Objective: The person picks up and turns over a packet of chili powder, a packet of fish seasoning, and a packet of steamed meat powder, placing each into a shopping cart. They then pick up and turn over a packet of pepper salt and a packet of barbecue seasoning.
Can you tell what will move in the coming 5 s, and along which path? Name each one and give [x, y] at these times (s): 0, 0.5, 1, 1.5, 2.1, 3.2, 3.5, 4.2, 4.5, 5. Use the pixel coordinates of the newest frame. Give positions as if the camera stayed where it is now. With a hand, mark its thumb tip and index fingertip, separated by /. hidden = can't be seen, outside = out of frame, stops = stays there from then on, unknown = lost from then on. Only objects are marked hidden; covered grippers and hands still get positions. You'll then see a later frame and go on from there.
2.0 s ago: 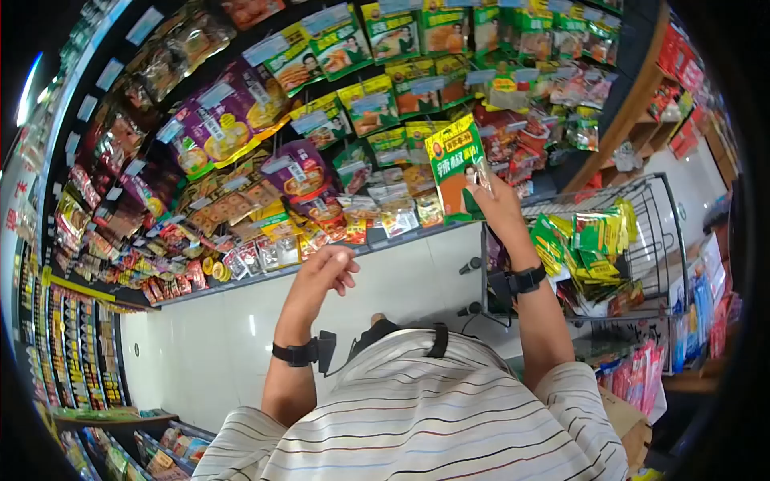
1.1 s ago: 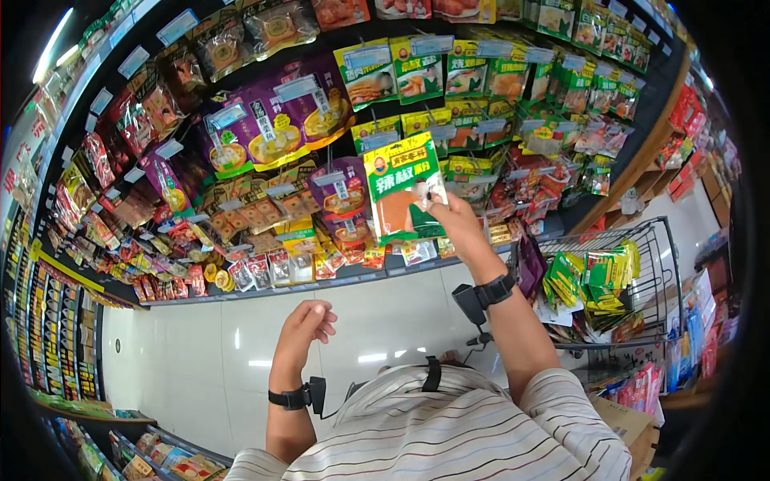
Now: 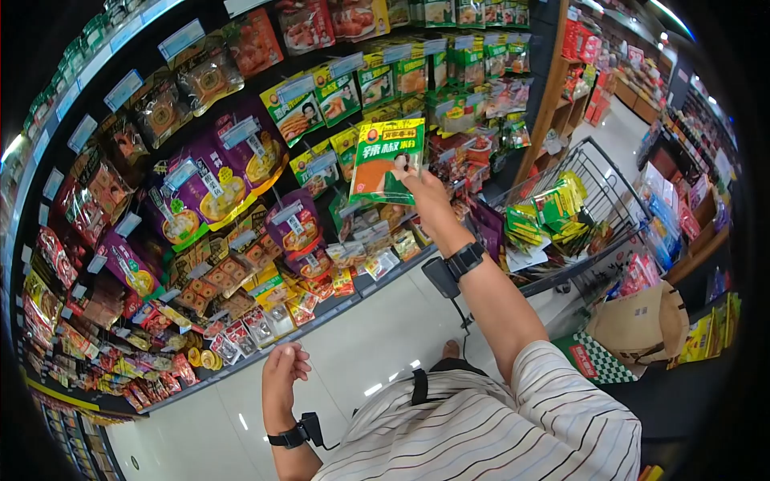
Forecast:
green and yellow chili powder packet: [387, 160] [415, 138] [464, 126] [432, 156] [424, 228] [454, 223] [457, 227] [428, 194] [418, 184] [413, 178]
left hand: [289, 348]/[300, 348] [292, 352]/[302, 352] [358, 305]/[365, 308] [396, 237]/[392, 242] [410, 244]/[404, 239] [444, 247]/[440, 246] [447, 251]/[444, 251] [415, 207]/[417, 211] [406, 196]/[409, 199] [401, 194]/[403, 197]
right hand: [403, 172]/[398, 173] [428, 150]/[421, 148] [476, 135]/[469, 134] [453, 165]/[444, 165] [442, 226]/[436, 235] [467, 235]/[458, 241] [469, 236]/[463, 242] [445, 176]/[438, 179] [434, 164]/[428, 169] [428, 160]/[426, 164]

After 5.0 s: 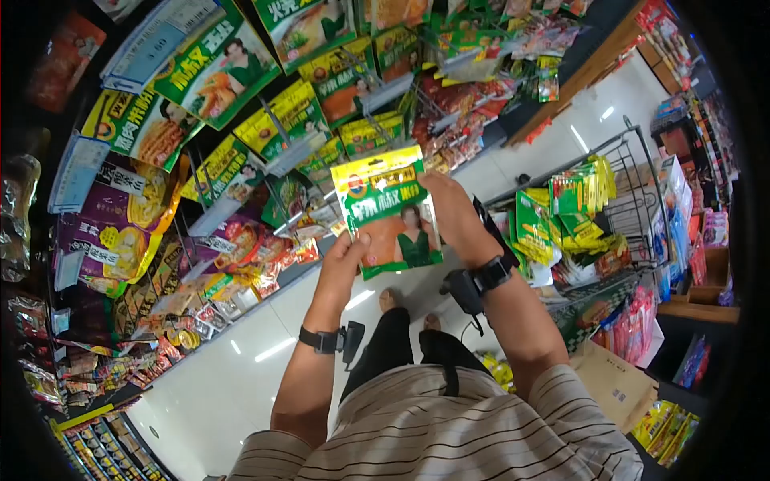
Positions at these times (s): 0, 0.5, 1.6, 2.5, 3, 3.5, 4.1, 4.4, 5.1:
green and yellow chili powder packet: [387, 212] [387, 206] [376, 142] [376, 128] [350, 104] [347, 89] stops
left hand: [364, 236]/[369, 232] [368, 229]/[372, 220] [359, 157]/[365, 150] [353, 136]/[360, 137] [335, 113]/[333, 113] [354, 154]/[347, 150] [450, 254]/[445, 254] [484, 266]/[475, 266] [498, 277]/[489, 279]
right hand: [419, 181]/[412, 182] [422, 173]/[415, 172] [412, 111]/[406, 115] [406, 100]/[403, 102] [434, 165]/[426, 160] [474, 241]/[462, 243] [574, 262]/[562, 262] [608, 235]/[600, 235] [548, 244]/[547, 227]

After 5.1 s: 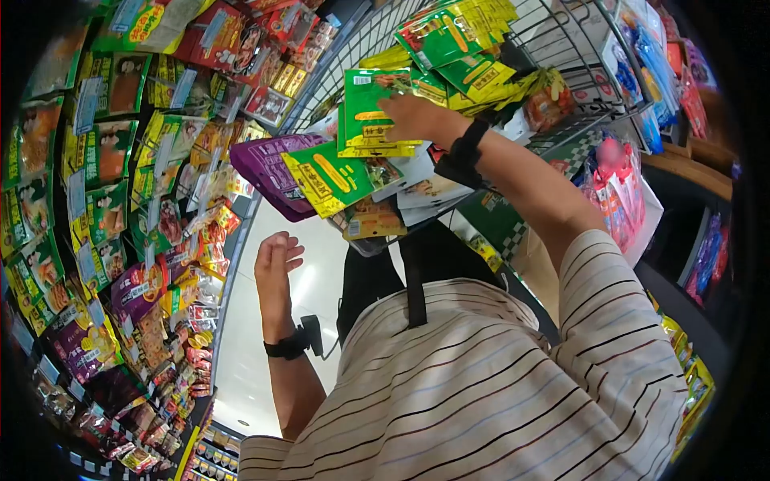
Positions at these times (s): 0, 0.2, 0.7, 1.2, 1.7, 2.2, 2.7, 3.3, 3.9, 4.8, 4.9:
purple fish seasoning pouch: [274, 171] [274, 171] [274, 171] [289, 177] [296, 189] [244, 274] [226, 353] [234, 385] [222, 424] [182, 435] [180, 431]
green and yellow seasoning packet: [339, 176] [339, 176] [329, 174] [319, 155] [367, 134] [345, 101] [383, 105] [366, 119] [366, 119] hidden hidden
left hand: [280, 238]/[287, 234] [280, 247]/[287, 244] [267, 218]/[282, 218] [292, 187]/[283, 207] [280, 212]/[291, 217] [198, 328]/[202, 307] [201, 399]/[192, 381] [222, 414]/[220, 404] [215, 461]/[204, 438] [183, 475]/[179, 466] [179, 474]/[172, 464]
right hand: [389, 132]/[384, 107] [400, 140]/[395, 113] [339, 192]/[326, 154] [340, 183]/[343, 170] [393, 125]/[397, 128] [375, 98]/[386, 106] [410, 121]/[403, 122] [383, 171]/[378, 172] [219, 408]/[209, 384] [187, 436]/[183, 425] [176, 432]/[180, 420]

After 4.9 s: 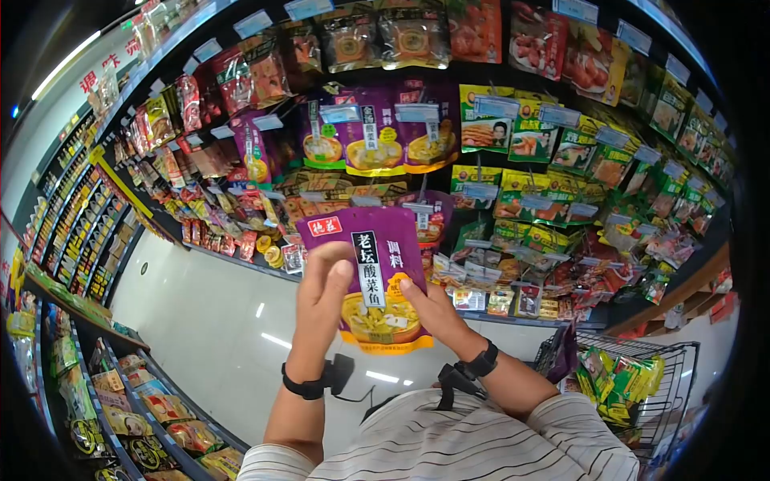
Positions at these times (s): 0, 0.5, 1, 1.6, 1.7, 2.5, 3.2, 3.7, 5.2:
purple fish seasoning pouch: [371, 277] [389, 247] [388, 212] [392, 219] [391, 220] [382, 217] [383, 216] [385, 209] [416, 191]
left hand: [343, 264]/[351, 251] [367, 266]/[367, 256] [363, 218]/[367, 213] [362, 217]/[372, 215] [361, 218]/[371, 215] [354, 216]/[364, 215] [356, 215]/[367, 215] [358, 211]/[369, 209] [388, 196]/[392, 194]
right hand: [404, 280]/[390, 282] [423, 243]/[404, 249] [423, 212]/[405, 220] [429, 216]/[412, 222] [428, 218]/[411, 223] [418, 212]/[402, 215] [419, 211]/[403, 213] [422, 207]/[404, 209] [454, 190]/[431, 197]

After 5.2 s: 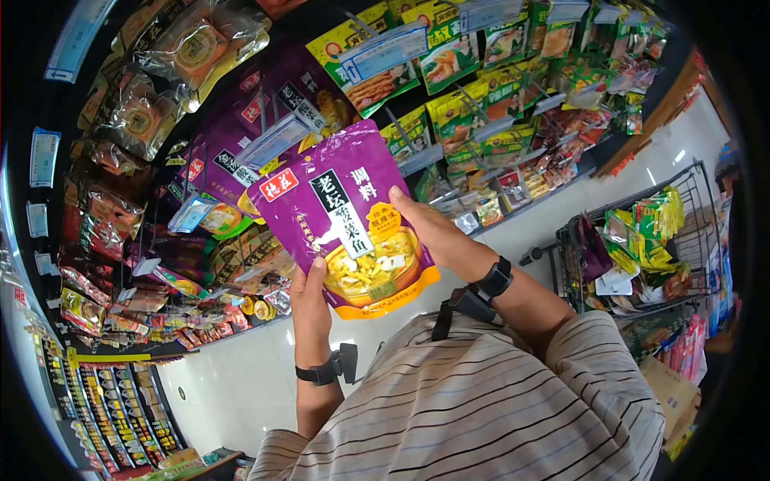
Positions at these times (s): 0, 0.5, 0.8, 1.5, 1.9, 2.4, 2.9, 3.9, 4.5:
purple fish seasoning pouch: [346, 222] [331, 191] [331, 196] [323, 185] [314, 187] [313, 185] [296, 155] [295, 141] [298, 125]
left hand: [320, 260]/[322, 245] [304, 235]/[307, 221] [309, 234]/[312, 221] [296, 218]/[301, 206] [275, 203]/[269, 191] [267, 175]/[216, 163] [276, 174]/[229, 162] [298, 282]/[281, 265] [301, 304]/[288, 289]
right hand: [390, 190]/[367, 209] [376, 158]/[353, 177] [379, 156]/[356, 183] [363, 139]/[343, 166] [353, 131]/[339, 157] [368, 134]/[346, 156] [340, 110]/[320, 134] [342, 154]/[355, 114] [312, 140]/[306, 121]

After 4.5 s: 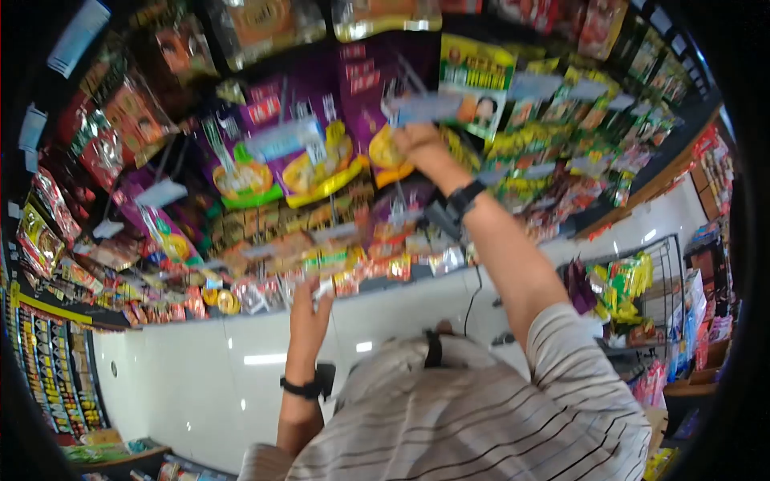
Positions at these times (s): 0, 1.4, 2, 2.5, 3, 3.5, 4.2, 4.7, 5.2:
small white packet with pink lettering: hidden hidden [567, 284] [567, 284] [567, 284] [567, 284] [568, 282] [571, 283] [585, 279]
left hand: [329, 294]/[315, 275] [431, 350]/[423, 335] [533, 392]/[529, 380] [568, 353]/[563, 343] [586, 330]/[580, 324] [577, 332]/[568, 328] [570, 341]/[560, 338] [566, 340]/[556, 337] [564, 336]/[554, 332]
right hand: [395, 129]/[390, 110] [483, 314]/[482, 319] [583, 381]/[574, 379] [596, 368]/[589, 367] [594, 319]/[590, 317] [583, 303]/[582, 292] [579, 277]/[579, 276] [576, 294]/[575, 293] [589, 293]/[589, 290]

